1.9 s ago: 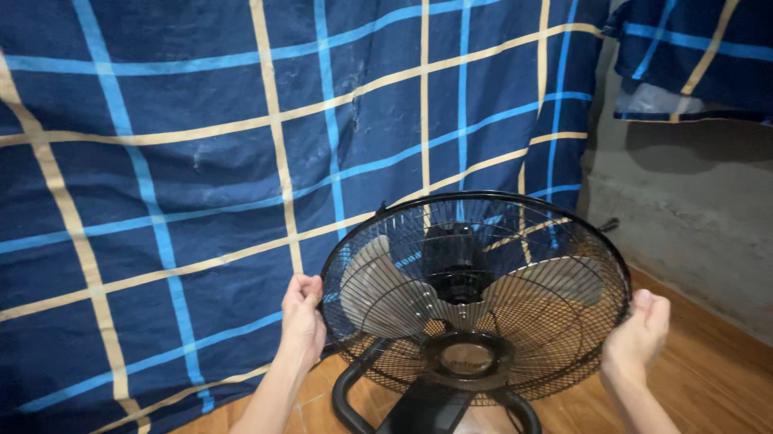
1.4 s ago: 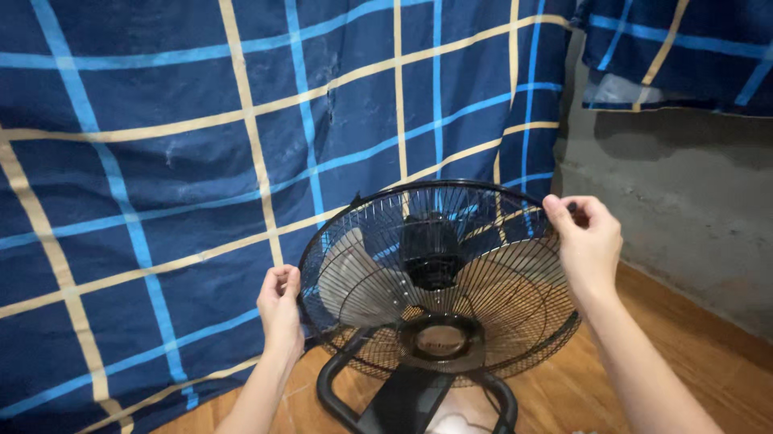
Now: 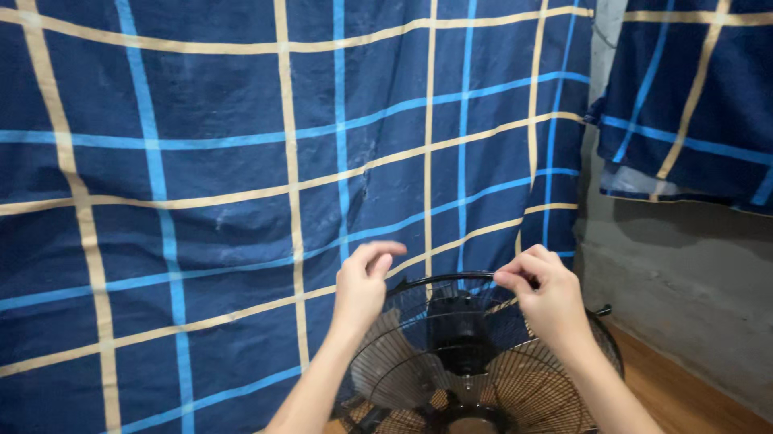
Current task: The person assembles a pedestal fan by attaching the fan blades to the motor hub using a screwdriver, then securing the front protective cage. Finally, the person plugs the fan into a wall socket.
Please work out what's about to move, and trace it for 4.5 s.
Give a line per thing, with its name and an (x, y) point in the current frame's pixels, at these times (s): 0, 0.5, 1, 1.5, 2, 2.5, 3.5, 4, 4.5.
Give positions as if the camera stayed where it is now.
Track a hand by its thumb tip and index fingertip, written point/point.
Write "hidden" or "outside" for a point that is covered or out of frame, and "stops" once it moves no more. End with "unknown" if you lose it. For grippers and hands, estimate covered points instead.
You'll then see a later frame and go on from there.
black wire front fan cage: (477, 386) (470, 387) (472, 392) (472, 393) (475, 387) (474, 387) (463, 381) (461, 389) (453, 374)
left hand: (387, 256)/(398, 249) (410, 283)/(405, 286) (402, 295)/(404, 288) (393, 285)/(399, 278) (394, 287)/(400, 274) (396, 289)/(400, 275) (397, 279)/(403, 272) (520, 291)/(507, 261) (563, 351)/(532, 264)
right hand: (499, 276)/(506, 274) (494, 278)/(497, 274) (495, 278)/(504, 280) (498, 276)/(506, 277) (502, 272)/(511, 274) (501, 270)/(510, 272) (497, 263)/(512, 264) (515, 265)/(516, 262) (577, 289)/(558, 285)

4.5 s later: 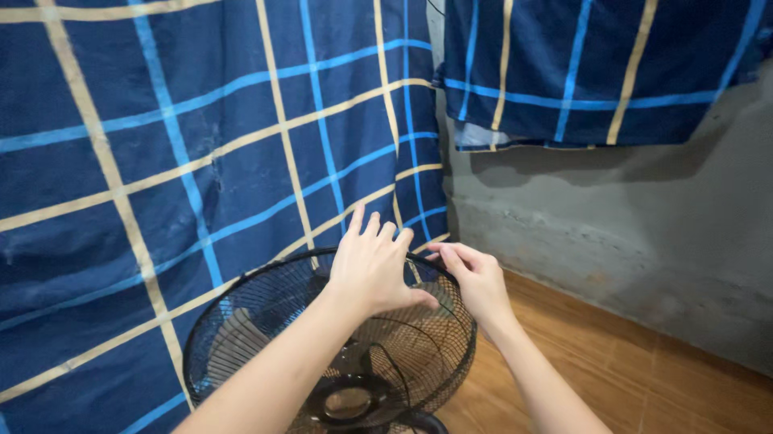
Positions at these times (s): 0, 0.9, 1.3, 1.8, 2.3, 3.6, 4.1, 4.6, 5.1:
black wire front fan cage: (344, 362) (345, 358) (346, 355) (342, 356) (345, 337) (313, 304) stops
left hand: (436, 309)/(400, 235) (442, 307)/(396, 270) (441, 306)/(395, 268) (441, 308)/(396, 269) (439, 286)/(425, 236) (462, 330)/(460, 319) (458, 339)/(465, 323) (462, 336)/(464, 320) (460, 330)/(461, 318)
right hand: (444, 250)/(431, 250) (452, 258)/(442, 261) (456, 258)/(446, 267) (448, 260)/(452, 267) (468, 289)/(459, 272) (433, 375)/(436, 352) (466, 375)/(459, 367) (470, 353)/(466, 351) (476, 343)/(457, 350)

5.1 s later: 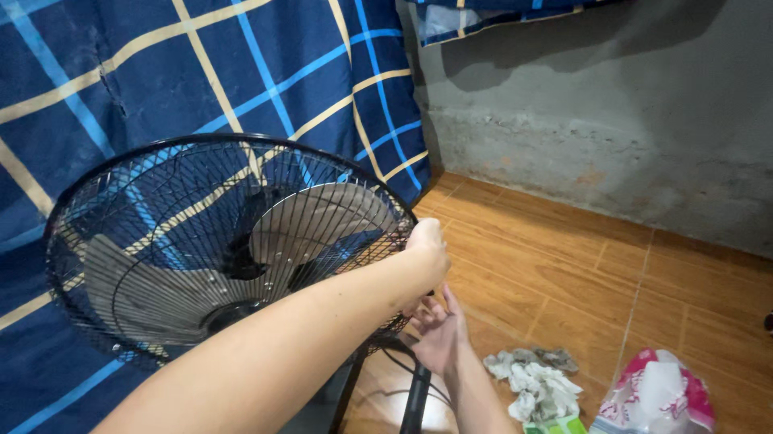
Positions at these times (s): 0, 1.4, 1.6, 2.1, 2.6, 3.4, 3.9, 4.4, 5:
black wire front fan cage: (232, 271) (235, 279) (235, 283) (235, 284) (275, 261) (163, 325) (183, 307) (159, 312) (172, 307)
left hand: (422, 278)/(423, 262) (424, 276)/(420, 272) (424, 274)/(419, 272) (443, 260)/(437, 260) (202, 202)/(141, 123) (71, 331)/(64, 306) (127, 352)/(146, 337) (153, 365)/(157, 350) (187, 364)/(185, 352)
right hand: (444, 288)/(423, 300) (412, 304)/(401, 298) (415, 300)/(402, 295) (412, 292)/(406, 304) (423, 204)/(411, 198) (78, 248)/(80, 188) (74, 262)/(65, 176) (41, 266)/(42, 175) (37, 261)/(1, 183)

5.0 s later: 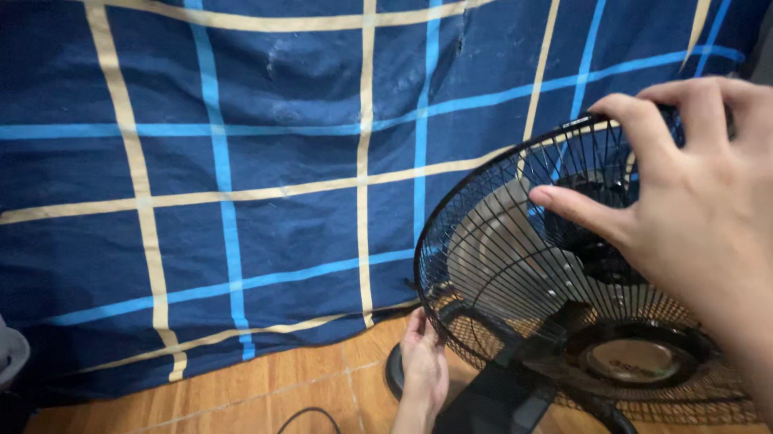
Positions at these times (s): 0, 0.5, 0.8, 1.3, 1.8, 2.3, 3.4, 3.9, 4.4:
black wire front fan cage: (622, 307) (623, 302) (616, 307) (618, 309) (628, 304) (632, 304) (643, 275) (651, 283) (641, 295)
left hand: (434, 316)/(434, 304) (438, 326)/(437, 311) (429, 327)/(442, 315) (450, 325)/(442, 305) (448, 329)/(443, 310) (448, 324)/(442, 301) (426, 302)/(439, 300) (413, 308)/(424, 303) (421, 369)/(419, 368)
right hand: (550, 194)/(614, 113) (424, 278)/(432, 258) (406, 302)/(427, 262) (412, 281)/(434, 263) (414, 279)/(422, 264) (413, 279)/(426, 253) (736, 216)/(756, 170) outside unknown

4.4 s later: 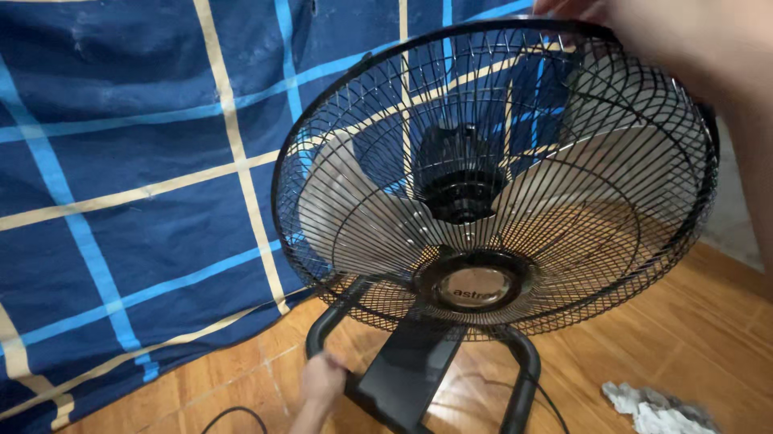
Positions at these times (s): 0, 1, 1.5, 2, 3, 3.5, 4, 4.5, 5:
black floor fan: (451, 239) (455, 238) (457, 226) (462, 231) (478, 219) (480, 227) (560, 172) stops
black wire front fan cage: (464, 240) (461, 261) (463, 243) (466, 242) (489, 233) (489, 234) (585, 202) stops
black power cord with plug: (239, 409) hidden hidden hidden (529, 413) outside outside outside outside

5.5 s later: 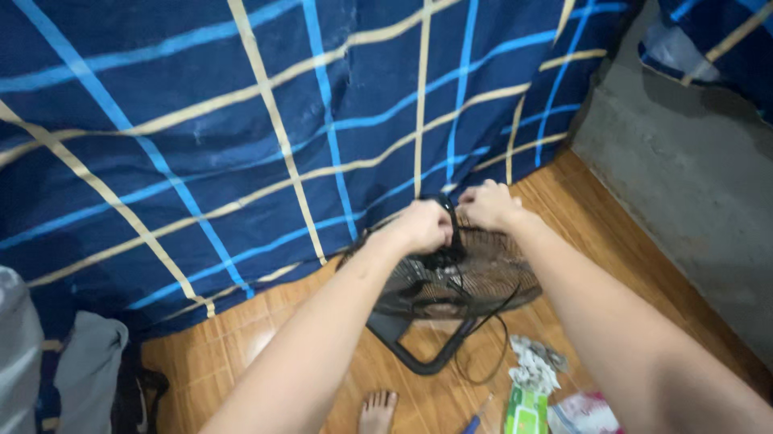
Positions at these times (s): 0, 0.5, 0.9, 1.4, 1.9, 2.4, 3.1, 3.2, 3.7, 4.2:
black floor fan: (437, 277) (455, 252) (524, 209) (583, 161) (593, 143) (645, 107) (645, 107) (645, 107) (645, 107) hidden
black wire front fan cage: (441, 299) (453, 279) (519, 234) (573, 186) (586, 167) (634, 139) (634, 139) (634, 139) hidden hidden
black power cord with plug: (495, 311) (475, 292) (527, 259) (573, 220) (602, 191) (647, 164) outside outside outside outside
left hand: (446, 234)/(448, 237) (455, 211)/(458, 215) (517, 172)/(516, 177) (577, 152)/(576, 156) (584, 144)/(580, 151) (636, 117)/(634, 127) outside outside outside outside
right hand: (461, 210)/(464, 202) (468, 216)/(479, 217) (538, 187)/(550, 191) (600, 158)/(606, 167) (606, 143)/(610, 150) (656, 112)/(638, 120) outside outside outside outside

